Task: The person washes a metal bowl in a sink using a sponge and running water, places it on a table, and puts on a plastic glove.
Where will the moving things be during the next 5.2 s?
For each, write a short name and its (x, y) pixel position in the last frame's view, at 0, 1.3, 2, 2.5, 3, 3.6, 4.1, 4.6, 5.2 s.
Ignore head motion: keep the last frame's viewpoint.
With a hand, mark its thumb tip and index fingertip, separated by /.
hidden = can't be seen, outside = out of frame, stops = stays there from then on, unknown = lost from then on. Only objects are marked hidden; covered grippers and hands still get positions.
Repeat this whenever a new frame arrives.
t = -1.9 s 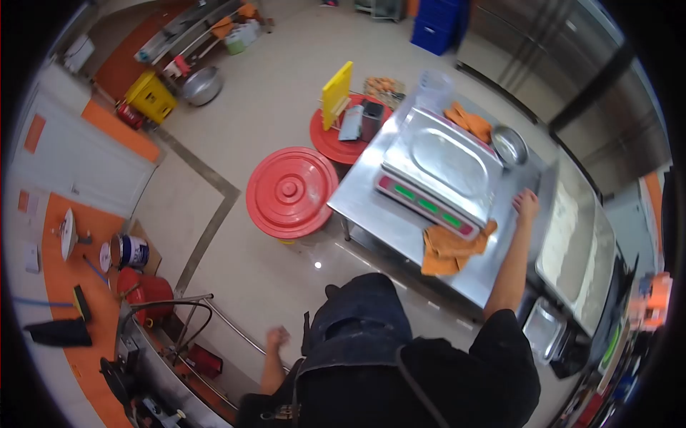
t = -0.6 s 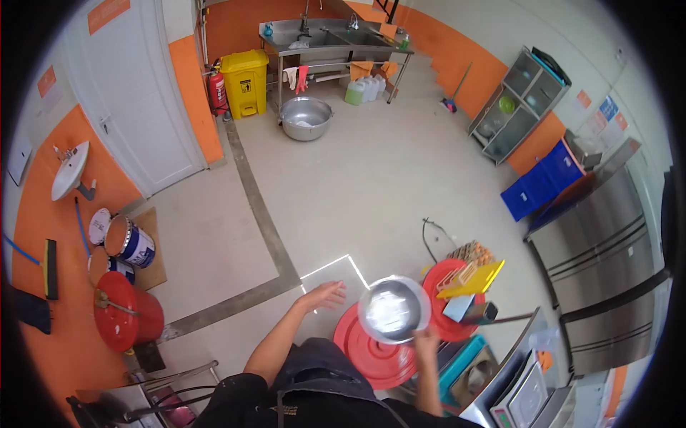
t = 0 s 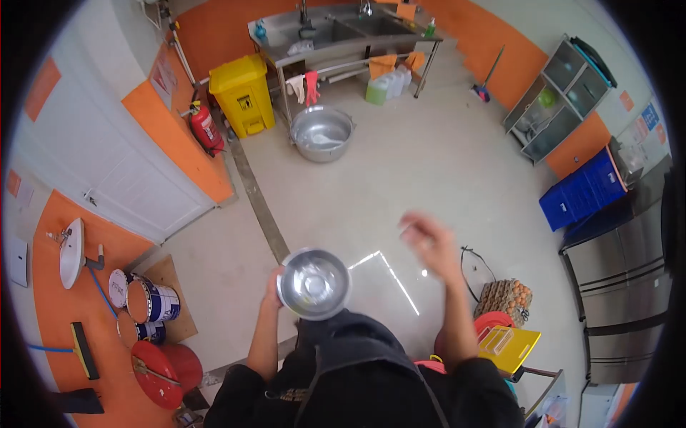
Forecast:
small steel bowl: (314, 284) (337, 80) (371, 22) (371, 26) (372, 24) (372, 31) (369, 30) (365, 26) (368, 44)
yellow-green sponge: hidden (410, 26) (410, 26) (410, 26) (410, 26) (410, 26) (410, 26) (408, 24) (419, 9)
white faucet handle: hidden hidden outside (363, 10) stops
left hand: (280, 267)/(295, 268) (321, 74)/(322, 76) (361, 17)/(363, 21) (363, 25)/(365, 27) (365, 26)/(366, 29) (366, 26)/(362, 29) (369, 28)/(362, 27) (363, 24)/(359, 21) (362, 39)/(358, 38)
right hand: (409, 235)/(408, 218) outside outside (362, 10)/(361, 7) (370, 12)/(368, 10) (376, 35)/(377, 38) (398, 19)/(399, 18) (407, 20)/(406, 22) (422, 8)/(419, 7)

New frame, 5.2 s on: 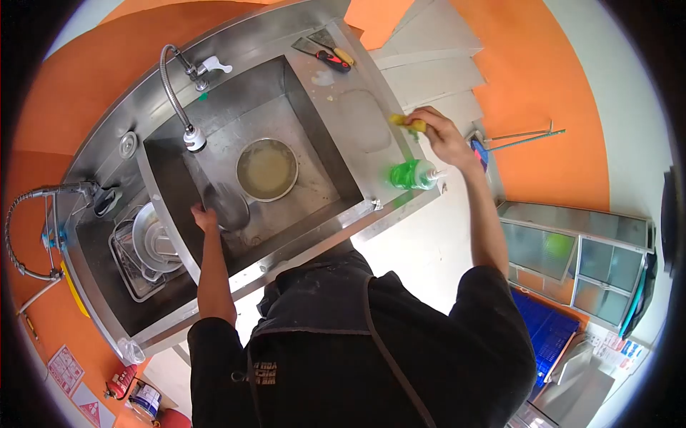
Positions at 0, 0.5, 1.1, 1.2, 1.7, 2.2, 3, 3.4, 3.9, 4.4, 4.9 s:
small steel bowl: (226, 207) (241, 229) (240, 223) (242, 223) (239, 231) (239, 224) (241, 200) (239, 204) (235, 193) (218, 181) (204, 195)
yellow-green sponge: (409, 124) (412, 180) (420, 189) (419, 181) (344, 139) (248, 86) (221, 199) hidden hidden hidden (227, 202)
left hand: (208, 208)/(199, 204) (222, 236)/(214, 233) (221, 235)/(213, 232) (225, 237)/(217, 235) (225, 251)/(216, 250) (225, 242)/(216, 239) (230, 224)/(218, 223) (231, 227)/(221, 225) (220, 216)/(210, 213) (202, 206)/(196, 206) (187, 217)/(181, 213)
right hand: (425, 127)/(412, 120) (412, 165)/(417, 168) (399, 168)/(411, 178) (402, 164)/(411, 175) (335, 130)/(323, 132) (231, 86)/(229, 81) (223, 200)/(208, 189) (253, 204)/(247, 201) (247, 198)/(245, 191) (245, 206)/(234, 203) (234, 213)/(228, 213)

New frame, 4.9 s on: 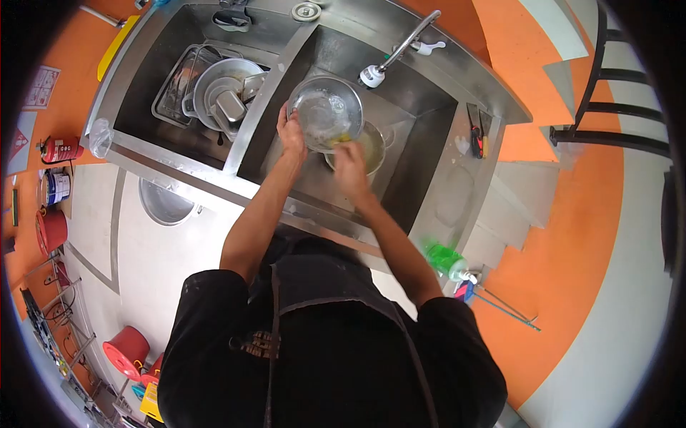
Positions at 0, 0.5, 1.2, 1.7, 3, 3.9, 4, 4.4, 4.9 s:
small steel bowl: (325, 113) (316, 100) (321, 128) (322, 150) (312, 115) (304, 122) (304, 129) (306, 131) (311, 148)
yellow-green sponge: (341, 140) (359, 146) (312, 144) (335, 149) (304, 124) (328, 133) (336, 130) (295, 141) (342, 114)
left hand: (296, 110)/(291, 101) (281, 95)/(276, 87) (293, 122)/(293, 112) (302, 138)/(304, 126) (284, 109)/(280, 102) (277, 126)/(278, 113) (277, 128)/(279, 116) (279, 133)/(279, 123) (289, 130)/(288, 131)
right hand: (339, 153)/(335, 148) (362, 149)/(367, 143) (317, 162)/(315, 161) (323, 168)/(321, 165) (308, 159)/(305, 143) (336, 159)/(329, 149) (343, 152)/(337, 143) (291, 170)/(286, 155) (343, 135)/(349, 120)

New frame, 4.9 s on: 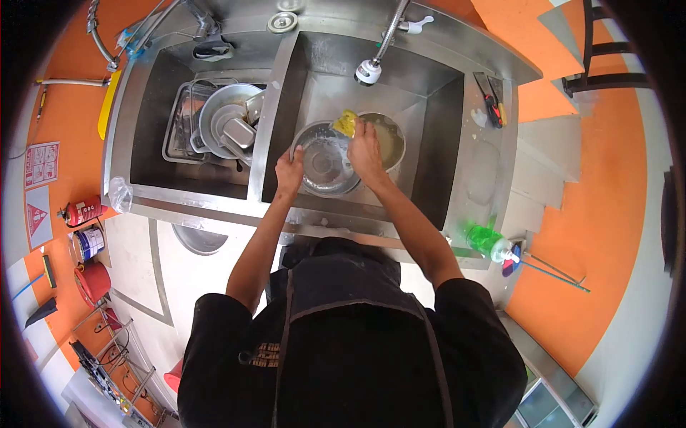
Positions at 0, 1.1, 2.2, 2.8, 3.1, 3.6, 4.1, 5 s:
small steel bowl: (327, 158) (346, 150) (350, 152) (350, 132) (371, 115) (362, 122) (328, 126) (321, 119)
yellow-green sponge: (345, 123) (321, 163) (344, 180) (475, 146) (482, 154) stops
left hand: (300, 147)/(300, 147) (316, 133)/(317, 144) (324, 129)/(320, 125) (328, 119)/(320, 120) (346, 103)/(337, 96) (336, 127)/(331, 123) (303, 141)/(297, 139) (318, 124)/(305, 114)
right hand: (355, 139)/(358, 123) (325, 165)/(322, 165) (350, 181)/(354, 184) (472, 149)/(481, 143) (429, 21)/(435, 14) (391, 91)/(390, 89) (347, 114)/(349, 112) (336, 136)/(336, 133)

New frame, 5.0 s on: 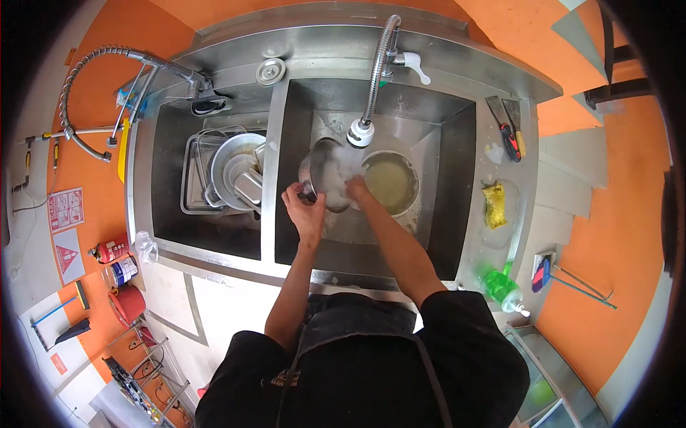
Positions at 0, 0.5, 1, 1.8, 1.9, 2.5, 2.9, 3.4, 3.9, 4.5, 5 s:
small steel bowl: (325, 174) (339, 194) (362, 181) (348, 158) (354, 159) (338, 143) (322, 130) (334, 155) (339, 187) (351, 196) (361, 211)
flexible faucet spout with white spray head: (361, 132) (361, 132) (360, 130) (360, 129) (370, 127) (352, 127) (359, 108) (342, 132) stops
left hand: (316, 193)/(302, 185) (363, 216)/(352, 209) (331, 163)/(341, 164) (316, 158)/(336, 151) (320, 154)/(335, 153) (343, 173)/(347, 169) (325, 165)/(327, 160) (325, 155)/(326, 154) (311, 193)/(319, 189) (369, 228)/(368, 219) (293, 337)/(288, 334)
right hand: (346, 183)/(346, 180) (361, 190)/(366, 195) (349, 133)/(361, 117) (346, 132)/(358, 120) (357, 133)/(369, 121) (340, 134)/(353, 121) (346, 116)/(358, 103) (384, 109)/(387, 105) (429, 52)/(428, 50) (370, 187)/(378, 182) (361, 189)/(352, 177)

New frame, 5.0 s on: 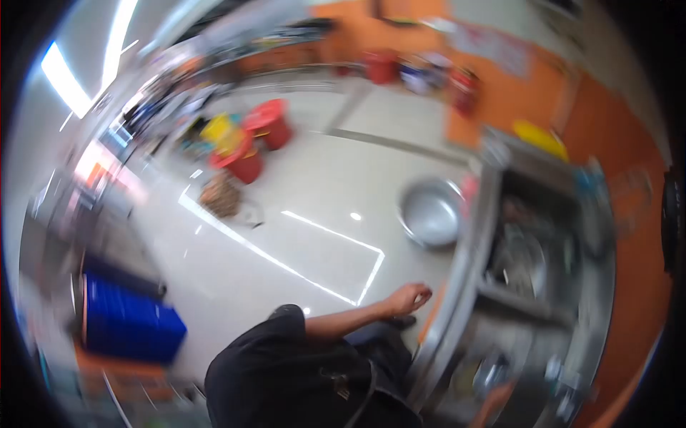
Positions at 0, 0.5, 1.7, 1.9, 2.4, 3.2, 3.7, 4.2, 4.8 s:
small steel bowl: (492, 376) (518, 367) (472, 389) (498, 365) (430, 277) (339, 217) (290, 160) (271, 114) (266, 95)
left hand: (423, 301)/(426, 297) (329, 292)/(330, 291) (278, 255)/(280, 258) (303, 249)/(306, 250) (422, 248)/(428, 254) (318, 216)/(326, 216) (269, 161)/(275, 164) (257, 114)/(261, 118) (258, 95)/(260, 99)
right hand: (510, 379)/(519, 374) (536, 383)/(551, 378) (480, 405)/(492, 410) (490, 394)/(509, 397) (485, 341)/(483, 334) (498, 313)/(494, 323) (392, 206)/(396, 210) (397, 195)/(401, 198) (335, 84)/(336, 86)

